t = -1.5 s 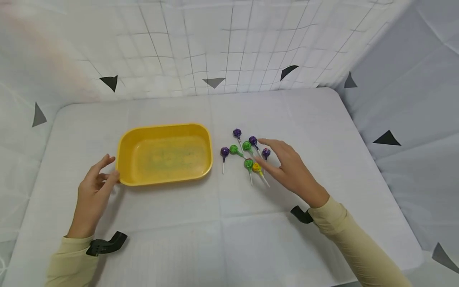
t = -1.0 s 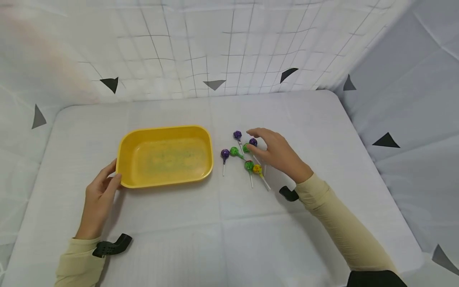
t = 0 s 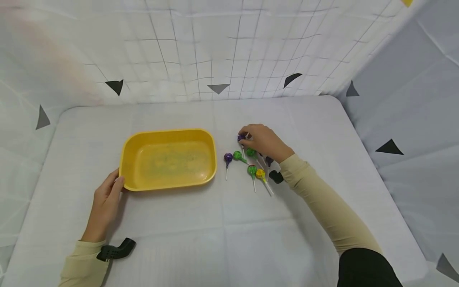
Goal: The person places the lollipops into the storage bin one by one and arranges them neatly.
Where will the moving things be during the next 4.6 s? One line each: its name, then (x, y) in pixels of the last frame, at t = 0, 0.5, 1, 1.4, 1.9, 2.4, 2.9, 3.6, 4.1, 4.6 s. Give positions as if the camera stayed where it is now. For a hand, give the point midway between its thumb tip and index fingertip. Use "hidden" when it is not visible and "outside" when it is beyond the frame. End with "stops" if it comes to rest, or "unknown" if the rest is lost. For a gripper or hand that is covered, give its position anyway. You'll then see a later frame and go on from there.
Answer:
purple lollipop: (241, 141) (241, 141) (241, 140) (236, 138) (228, 137) (218, 136) (206, 136) (191, 138) (179, 138) (164, 143)
right hand: (244, 140) (244, 140) (244, 137) (239, 135) (231, 134) (221, 133) (210, 134) (195, 136) (183, 137) (168, 142)

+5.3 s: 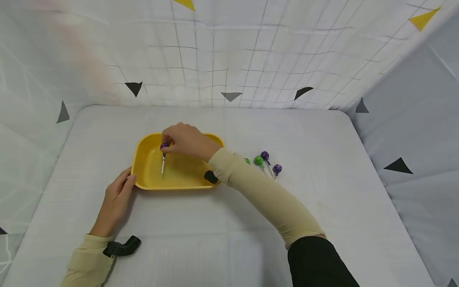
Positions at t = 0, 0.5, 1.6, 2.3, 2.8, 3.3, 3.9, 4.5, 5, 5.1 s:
purple lollipop: (164, 151) (159, 154) (150, 159) stops
right hand: (167, 150) (162, 153) (154, 157) (152, 157) (153, 157) (153, 155) (151, 147) (163, 137) (180, 131) (185, 129)

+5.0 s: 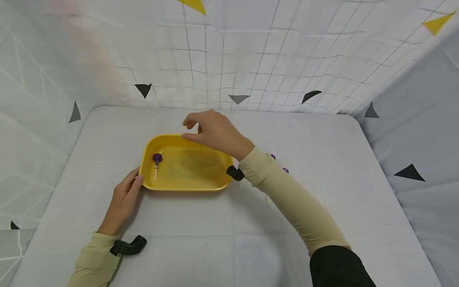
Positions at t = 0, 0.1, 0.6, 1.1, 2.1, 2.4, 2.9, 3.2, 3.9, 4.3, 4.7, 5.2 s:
right hand: (188, 133) (193, 131) (214, 128) (227, 131) (246, 149) (250, 154) (247, 163) (246, 166) (245, 168) (244, 168) (245, 167) (246, 162)

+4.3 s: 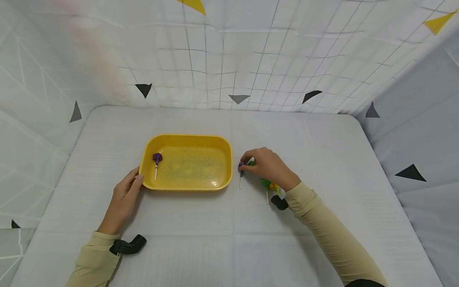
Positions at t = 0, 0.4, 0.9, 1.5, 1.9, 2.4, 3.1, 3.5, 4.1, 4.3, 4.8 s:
purple lollipop: (242, 170) (242, 169) (243, 165) (242, 158) (241, 154) (238, 151) (229, 148) (224, 147) (216, 148) (213, 147) (206, 148)
right hand: (244, 168) (245, 166) (246, 162) (245, 155) (244, 152) (241, 149) (232, 147) (227, 146) (219, 146) (216, 146) (209, 146)

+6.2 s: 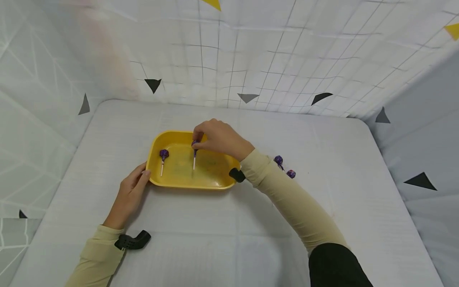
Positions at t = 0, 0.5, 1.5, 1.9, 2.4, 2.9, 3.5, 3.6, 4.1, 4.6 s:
purple lollipop: (196, 148) (189, 150) (178, 157) (175, 157) stops
right hand: (198, 147) (192, 148) (180, 154) (177, 154) (174, 154) (174, 155) (175, 154) (175, 154) (176, 153) (179, 151)

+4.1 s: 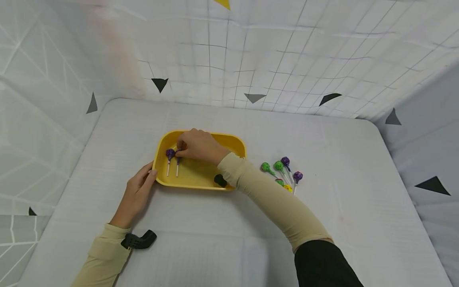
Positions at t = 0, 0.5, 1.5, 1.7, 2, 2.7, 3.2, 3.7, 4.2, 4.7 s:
right hand: (182, 153) (185, 151) (195, 148) (197, 149) (200, 150) (214, 150) (230, 148) (246, 150) (261, 151) (275, 155)

